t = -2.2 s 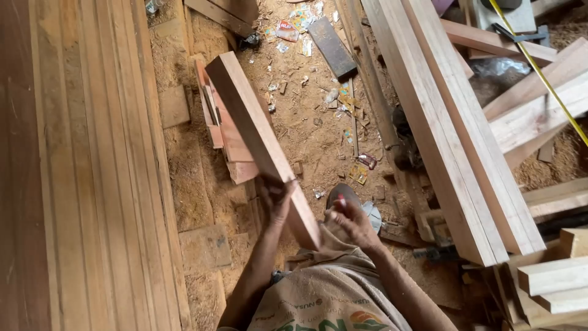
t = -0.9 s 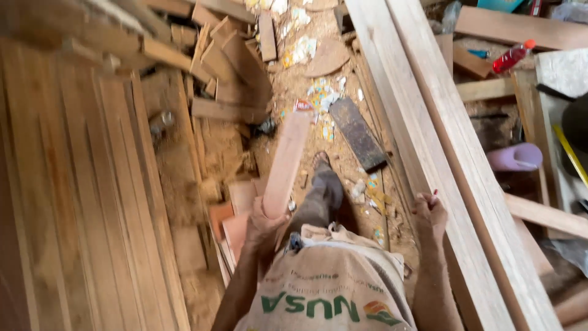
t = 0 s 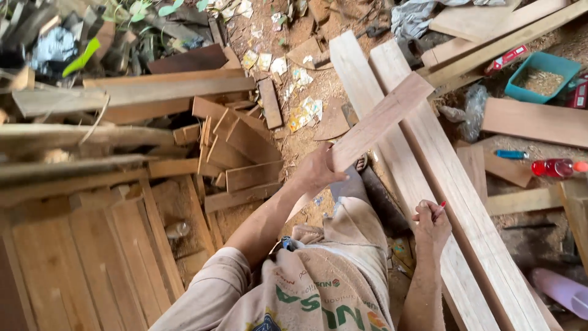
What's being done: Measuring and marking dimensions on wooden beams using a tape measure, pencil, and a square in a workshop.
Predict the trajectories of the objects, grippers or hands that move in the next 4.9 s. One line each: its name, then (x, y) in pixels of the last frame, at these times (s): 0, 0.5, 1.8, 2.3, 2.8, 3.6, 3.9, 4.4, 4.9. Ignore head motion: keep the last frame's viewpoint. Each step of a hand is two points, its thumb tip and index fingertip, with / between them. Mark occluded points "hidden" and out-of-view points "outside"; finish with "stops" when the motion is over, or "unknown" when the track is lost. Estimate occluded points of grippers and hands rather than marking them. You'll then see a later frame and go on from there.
short reddish wooden plank: (358, 140) (371, 68) (384, 58) (384, 54) (385, 54) (385, 58) (385, 58) (384, 57) (384, 79)
red-capped pen: (438, 211) (396, 91) (381, 93) (381, 92) (381, 99) (381, 100) (382, 96) (381, 91) (395, 100)
left hand: (347, 178)/(333, 147) (353, 76)/(348, 79) (352, 66)/(346, 70) (353, 61)/(347, 67) (352, 63)/(346, 68) (353, 66)/(347, 72) (352, 66)/(347, 71) (352, 68)/(346, 72) (353, 87)/(345, 91)
right hand: (422, 204)/(420, 207) (383, 88)/(384, 91) (371, 86)/(377, 88) (372, 85)/(378, 86) (373, 92)/(380, 92) (373, 93)/(380, 94) (373, 89)/(380, 90) (372, 83)/(379, 83) (409, 84)/(394, 83)

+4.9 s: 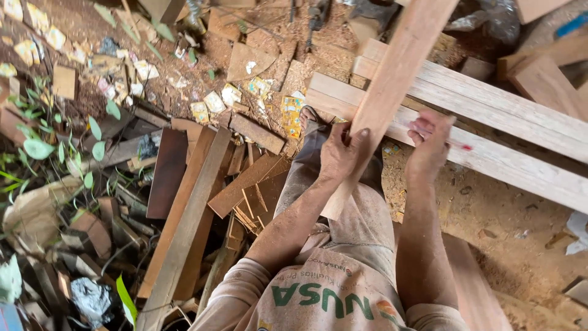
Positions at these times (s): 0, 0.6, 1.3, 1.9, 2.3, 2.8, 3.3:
short reddish wooden plank: (388, 90) (381, 96) (382, 95) (381, 94) (379, 95) (371, 109) (525, 24)
red-capped pen: (448, 143) (411, 137) (410, 136) (411, 135) (412, 135) (465, 157) (568, 186)
left hand: (365, 129)/(353, 128) (363, 129)/(349, 126) (364, 128)/(350, 124) (364, 129)/(350, 125) (363, 128)/(350, 124) (372, 141)/(349, 131) (503, 77)/(471, 28)
right hand: (454, 119)/(422, 112) (402, 124)/(407, 119) (404, 121)/(407, 117) (406, 120)/(410, 115) (406, 121)/(408, 117) (456, 141)/(435, 144) (568, 183)/(570, 179)

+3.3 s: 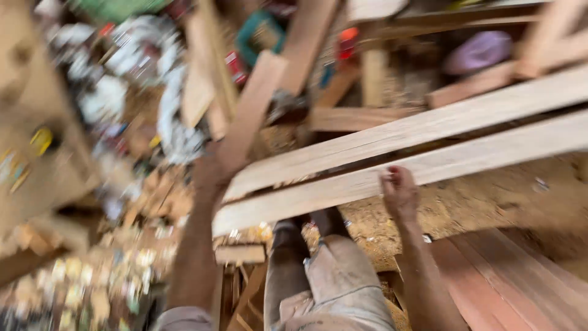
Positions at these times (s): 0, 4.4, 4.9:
short reddish wooden plank: (241, 129) (246, 109) (246, 109)
red-capped pen: (390, 176) hidden (515, 230)
left hand: (251, 161)/(219, 148) (466, 208)/(431, 200) (361, 263)/(376, 262)

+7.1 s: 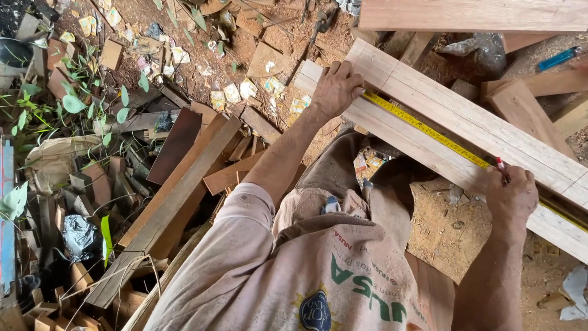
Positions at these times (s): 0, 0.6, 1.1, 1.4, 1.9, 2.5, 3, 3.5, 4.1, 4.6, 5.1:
red-capped pen: (503, 171) (504, 169) (504, 169) (504, 169) (503, 170) (502, 171) (502, 171) (502, 171) (498, 165) (516, 177) outside
yellow measuring tape strip: (478, 162) (469, 156) (466, 154) (466, 154) (464, 153) (464, 153) (464, 154) (464, 154) (482, 160) (509, 181) (531, 194)
left hand: (369, 91)/(359, 84) (366, 89)/(358, 85) (365, 89)/(357, 85) (366, 88)/(357, 85) (369, 90)/(357, 87) (367, 91)/(357, 87) (367, 91)/(357, 87) (367, 92)/(357, 87) (369, 87)/(371, 85) (364, 92)/(356, 72) (363, 96)/(358, 64)
right hand: (500, 172)/(502, 174) (496, 169)/(501, 176) (494, 168)/(504, 173) (492, 167)/(503, 173) (492, 168)/(502, 172) (490, 168)/(501, 172) (490, 167)/(500, 172) (490, 167)/(500, 171) (489, 176)/(489, 178) (509, 181)/(514, 183) outside

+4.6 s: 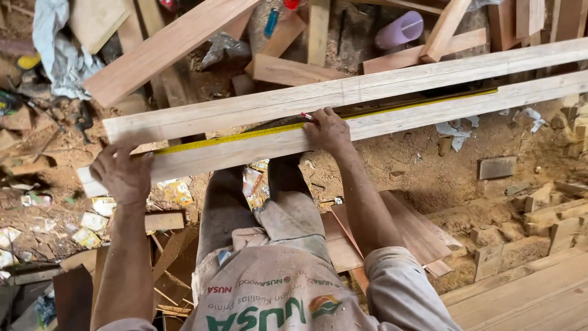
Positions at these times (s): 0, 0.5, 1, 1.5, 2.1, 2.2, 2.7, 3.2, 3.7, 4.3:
red-capped pen: (310, 118) (406, 99) (494, 89) (495, 88) (495, 83) (493, 83) (492, 83) (510, 82) (538, 94) (525, 96)
yellow measuring tape strip: (308, 124) (331, 119) (345, 115) (358, 113) (326, 117) (322, 117) (326, 118) (379, 107) (417, 97) (428, 94)
left hand: (153, 151)/(130, 143) (154, 155)/(120, 138) (169, 148)/(139, 140) (175, 145)/(136, 148) (252, 143)/(244, 140) (319, 134)/(310, 133) (471, 93)/(463, 86) (482, 89)/(463, 90) (483, 85)/(474, 86) (487, 82)/(479, 84)
right hand: (308, 124)/(314, 121) (402, 104)/(407, 99) (485, 92)/(492, 85) (491, 90)/(493, 86) (491, 89)/(494, 83) (488, 90)/(492, 83) (486, 91)/(490, 83) (502, 89)/(508, 78) (538, 83)/(516, 89) (512, 89)/(516, 89)

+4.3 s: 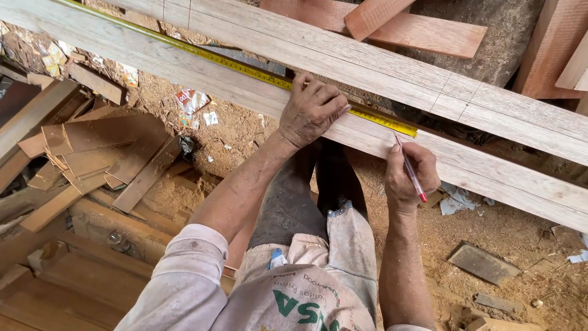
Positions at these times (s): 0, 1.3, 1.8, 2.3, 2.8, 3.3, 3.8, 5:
red-capped pen: (410, 167) (409, 167) (409, 166) (409, 167) (408, 166) (408, 167) (369, 181) (501, 217)
yellow measuring tape strip: (207, 55) (228, 63) (230, 63) (232, 63) (228, 61) (225, 60) (196, 82) (501, 223)
left hand: (351, 105)/(344, 103) (351, 104)/(343, 100) (349, 103)/(344, 99) (348, 100)/(343, 95) (346, 100)/(341, 96) (346, 101)/(341, 96) (348, 153)/(335, 147) (391, 174)/(373, 162)
right hand: (401, 144)/(405, 149) (399, 143)/(405, 148) (401, 146)/(403, 147) (401, 145)/(403, 148) (399, 145)/(402, 148) (399, 146)/(402, 148) (374, 169)/(383, 155) (500, 223)/(502, 211)

